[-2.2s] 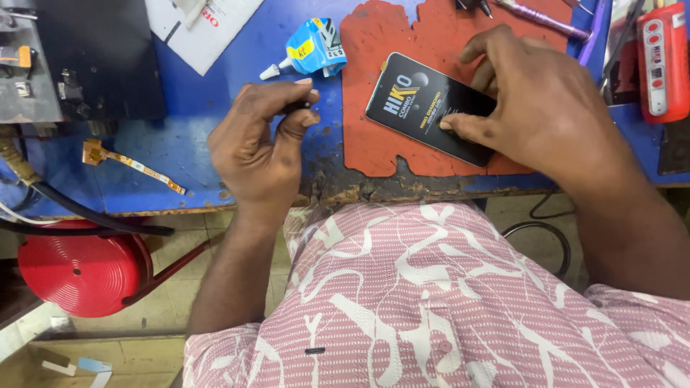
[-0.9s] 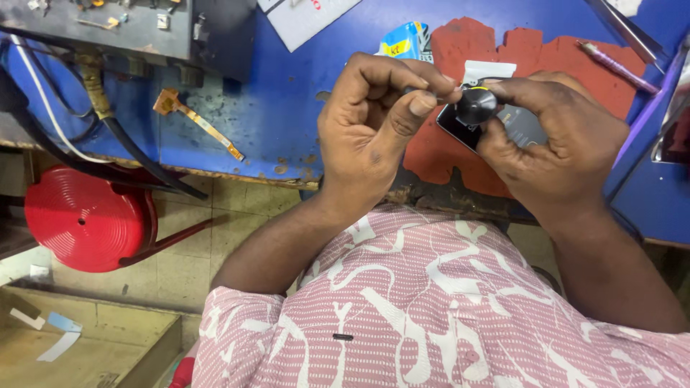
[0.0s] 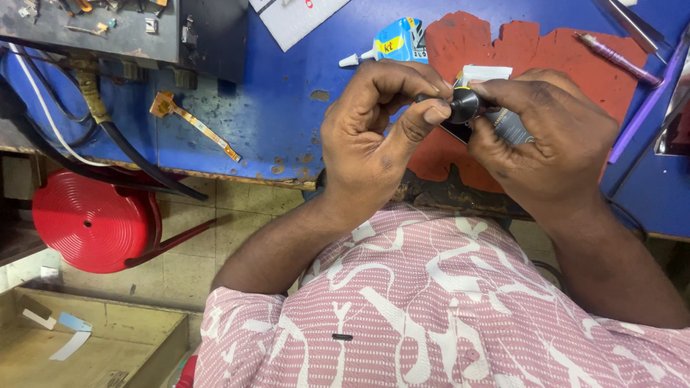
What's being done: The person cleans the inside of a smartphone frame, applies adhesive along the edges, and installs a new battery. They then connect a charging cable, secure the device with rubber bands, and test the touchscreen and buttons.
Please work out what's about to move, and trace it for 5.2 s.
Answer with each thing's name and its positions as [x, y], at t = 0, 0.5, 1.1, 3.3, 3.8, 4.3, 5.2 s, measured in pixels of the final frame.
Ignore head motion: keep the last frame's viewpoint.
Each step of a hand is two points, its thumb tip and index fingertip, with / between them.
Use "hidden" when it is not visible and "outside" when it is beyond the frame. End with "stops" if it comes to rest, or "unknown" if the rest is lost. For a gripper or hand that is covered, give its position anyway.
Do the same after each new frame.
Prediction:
light-blue smartphone: [496, 119] [496, 119] [496, 119] [496, 119] [496, 119] [496, 119] [527, 123]
left hand: [438, 113]/[424, 101] [437, 111]/[423, 102] [436, 110]/[424, 99] [234, 34]/outside [255, 44]/[251, 1] [294, 15]/[287, 2] [486, 116]/[508, 49]

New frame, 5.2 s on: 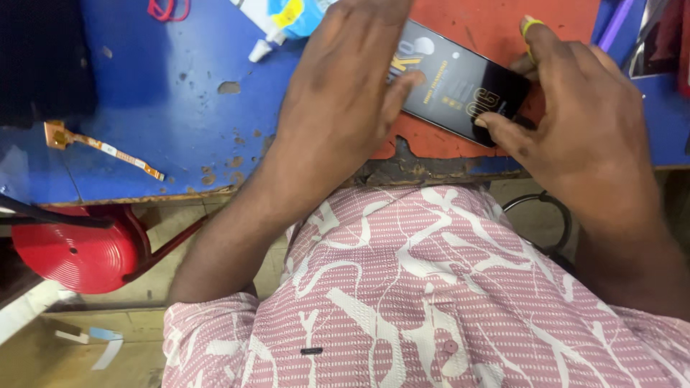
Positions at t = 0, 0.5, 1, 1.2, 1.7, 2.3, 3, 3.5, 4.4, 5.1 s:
light-blue smartphone: [458, 84] [492, 105] [470, 92] [455, 90] [441, 98] [445, 99] [429, 113] [461, 127] [489, 87] [488, 104]
yellow-green rubber band: [529, 30] [515, 59] hidden hidden hidden hidden [547, 63] [471, 111] [423, 78] [488, 82]
black charging cable: hidden hidden hidden hidden hidden hidden hidden hidden [629, 199] [545, 198]
left hand: [408, 84]/outside [428, 115]/[465, 18] [438, 83]/[427, 45] [432, 77]/[429, 44] [429, 87]/[430, 33] [435, 90]/[436, 33] [437, 110]/[433, 33] [453, 125]/[432, 92] [339, 53]/outside [481, 108]/[466, 25]
right hand: [489, 126]/[531, 33] [489, 137]/[514, 60] [503, 133]/[509, 105] [496, 131]/[502, 102] [495, 131]/[501, 107] [488, 135]/[494, 112] [543, 79]/[540, 57] [482, 165]/[466, 56] outside [529, 137]/[525, 39]

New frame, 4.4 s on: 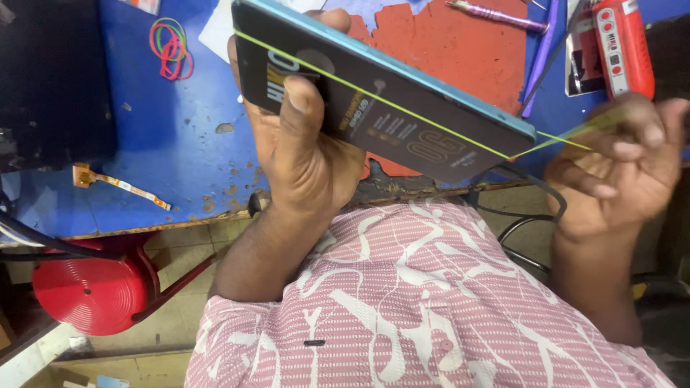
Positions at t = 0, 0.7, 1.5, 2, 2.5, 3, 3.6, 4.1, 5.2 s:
light-blue smartphone: [383, 102] [405, 110] [433, 128] [369, 100] [383, 101] [390, 121] [412, 114] [478, 71] [509, 62]
yellow-green rubber band: [399, 108] [438, 105] [461, 126] [394, 94] [395, 95] [389, 115] [436, 103] [501, 71] [531, 70]
black charging cable: [544, 189] [483, 195] [493, 196] [494, 157] [506, 160] [491, 181] [475, 202] [511, 191] [528, 190]
left hand: [298, 90]/[281, 48] [426, 125]/[395, 62] [447, 143]/[441, 86] [342, 74]/[295, 31] [359, 94]/[319, 44] [371, 122]/[353, 88] [411, 101]/[396, 59] [225, 32]/[209, 24] [199, 74]/[201, 62]
right hand: [672, 120]/[650, 154] [477, 148]/[464, 69] [476, 115]/[488, 54] [457, 143]/[500, 104] [474, 142]/[501, 101] [444, 145]/[446, 106] [426, 141]/[434, 99] [467, 100]/[489, 47] [575, 66]/[487, 56]

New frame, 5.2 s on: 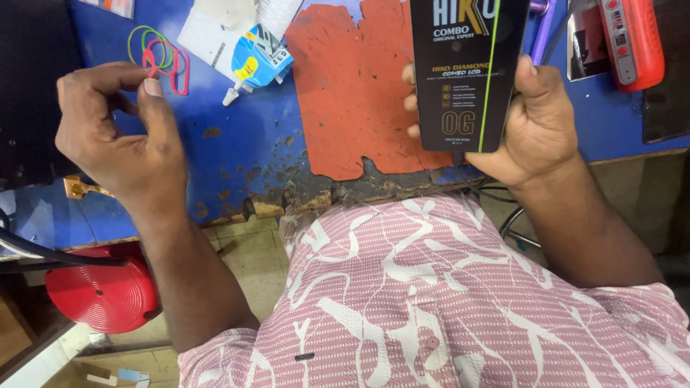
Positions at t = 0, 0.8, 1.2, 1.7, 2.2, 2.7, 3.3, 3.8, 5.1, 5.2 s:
light-blue smartphone: [466, 59] [473, 62] [448, 68] [429, 79] [423, 114] [403, 124] [408, 126] [456, 52] [419, 153] [411, 138]
yellow-green rubber band: [489, 67] [497, 72] [472, 77] [452, 82] [444, 97] [421, 103] [428, 105] [471, 82] [426, 107] [437, 90]
pink rubber band: [152, 71] [229, 89] [275, 82] [332, 73] [349, 58] hidden hidden [429, 56] [405, 139] [395, 126]
black charging cable: [496, 194] [486, 193] [477, 193] [476, 197] [478, 198] [475, 198] [470, 205] [481, 164] [485, 76] [491, 71]
left hand: [148, 101]/[148, 90] [229, 101]/[211, 92] [278, 101]/[264, 85] [315, 75]/[312, 60] [331, 63]/[333, 54] [343, 72]/[344, 77] [364, 83]/[352, 79] [391, 124]/[381, 102] [380, 77]/[379, 84] [376, 81]/[376, 87]
right hand: [533, 61]/[445, 53] [555, 56]/[453, 42] [496, 81]/[439, 30] [433, 111]/[433, 54] [408, 110]/[421, 69] [392, 126]/[391, 83] [395, 127]/[384, 70] [484, 25]/outside [416, 205]/[413, 201] [392, 200]/[384, 204]

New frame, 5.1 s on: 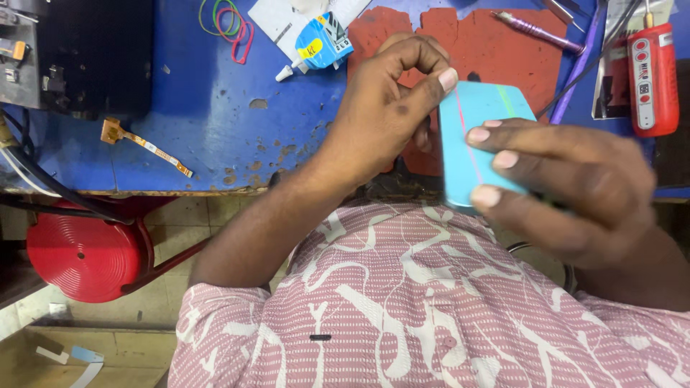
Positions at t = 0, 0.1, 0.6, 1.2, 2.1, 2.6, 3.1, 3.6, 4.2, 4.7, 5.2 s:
light-blue smartphone: [487, 145] [481, 131] [525, 66] [588, 43] [443, 52] [437, 57] [421, 83] [427, 82] [419, 80] [408, 76] [421, 76]
yellow-green rubber band: [506, 103] [518, 91] [572, 39] [520, 50] [468, 60] [462, 67] [446, 76] [452, 69] [446, 73] [436, 79] [449, 79]
pink rubber band: [467, 135] [462, 120] [500, 50] [458, 52] [414, 54] [410, 60] [398, 92] [401, 92] [396, 89] [389, 89] [401, 84]
black charging cable: [571, 84] [575, 82] [529, 123] [493, 155] [518, 163] [464, 178] [500, 208] [486, 205] [487, 206] [490, 197] hidden
left hand: [451, 77]/[445, 84] [450, 78]/[445, 85] [440, 97]/[455, 108] [438, 120]/[452, 68] [418, 94]/[415, 74] [416, 91]/[407, 79] [395, 77]/[393, 56] [398, 80]/[395, 69] [394, 68]/[391, 62] [367, 47]/[372, 40] [361, 59]/[383, 37]
right hand: [466, 196]/[478, 186] [442, 189]/[444, 186] [461, 102]/[459, 104] [574, 38]/[614, 20] [568, 47]/[577, 20] [468, 112]/[470, 75] [447, 144]/[446, 116] [445, 140]/[446, 120] [445, 139]/[446, 116] [441, 151]/[444, 75] [445, 121]/[456, 71]

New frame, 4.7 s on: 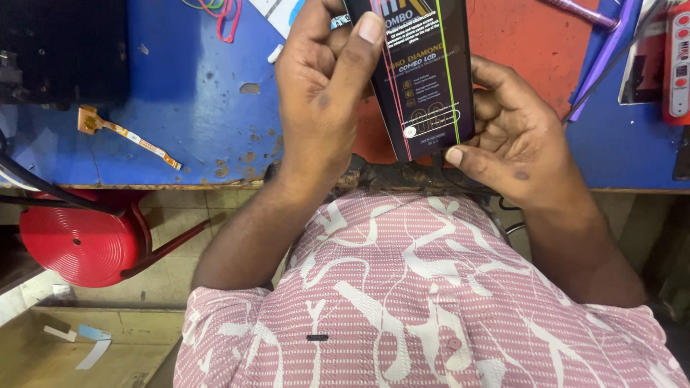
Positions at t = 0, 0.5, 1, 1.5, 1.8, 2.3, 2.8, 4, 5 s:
light-blue smartphone: [415, 63] [429, 62] [422, 68] [419, 71] [420, 81] [445, 82] [442, 93] [453, 78] [419, 86]
yellow-green rubber band: [447, 67] [462, 66] [457, 69] [450, 63] [447, 76] [473, 67] [466, 85] [469, 48] [444, 83]
pink rubber band: [392, 78] [406, 72] [398, 78] [395, 79] [394, 96] [424, 98] [417, 117] [446, 62] [392, 102]
red rotary tool with metal rod: [678, 65] [678, 65] [678, 65] [678, 65] [678, 65] [678, 65] [678, 65] [611, 107] [638, 70]
black charging cable: [505, 203] hidden hidden hidden hidden hidden [547, 195] [516, 194] [518, 196]
left hand: [368, 29]/[374, 20] [361, 46]/[386, 17] [355, 51]/[375, 22] [356, 54]/[373, 16] [353, 55]/[376, 5] [407, 106]/[414, 32] [410, 122]/[444, 48] [464, 175]/[429, 5] [405, 88]/[411, 23]
right hand: [450, 147]/[455, 60] [454, 113]/[468, 55] [486, 105]/[474, 60] [445, 149]/[478, 52] [437, 170]/[474, 49] [460, 156]/[478, 49] [534, 131]/[561, 57] [562, 117]/[614, 75] [599, 94]/[642, 49]

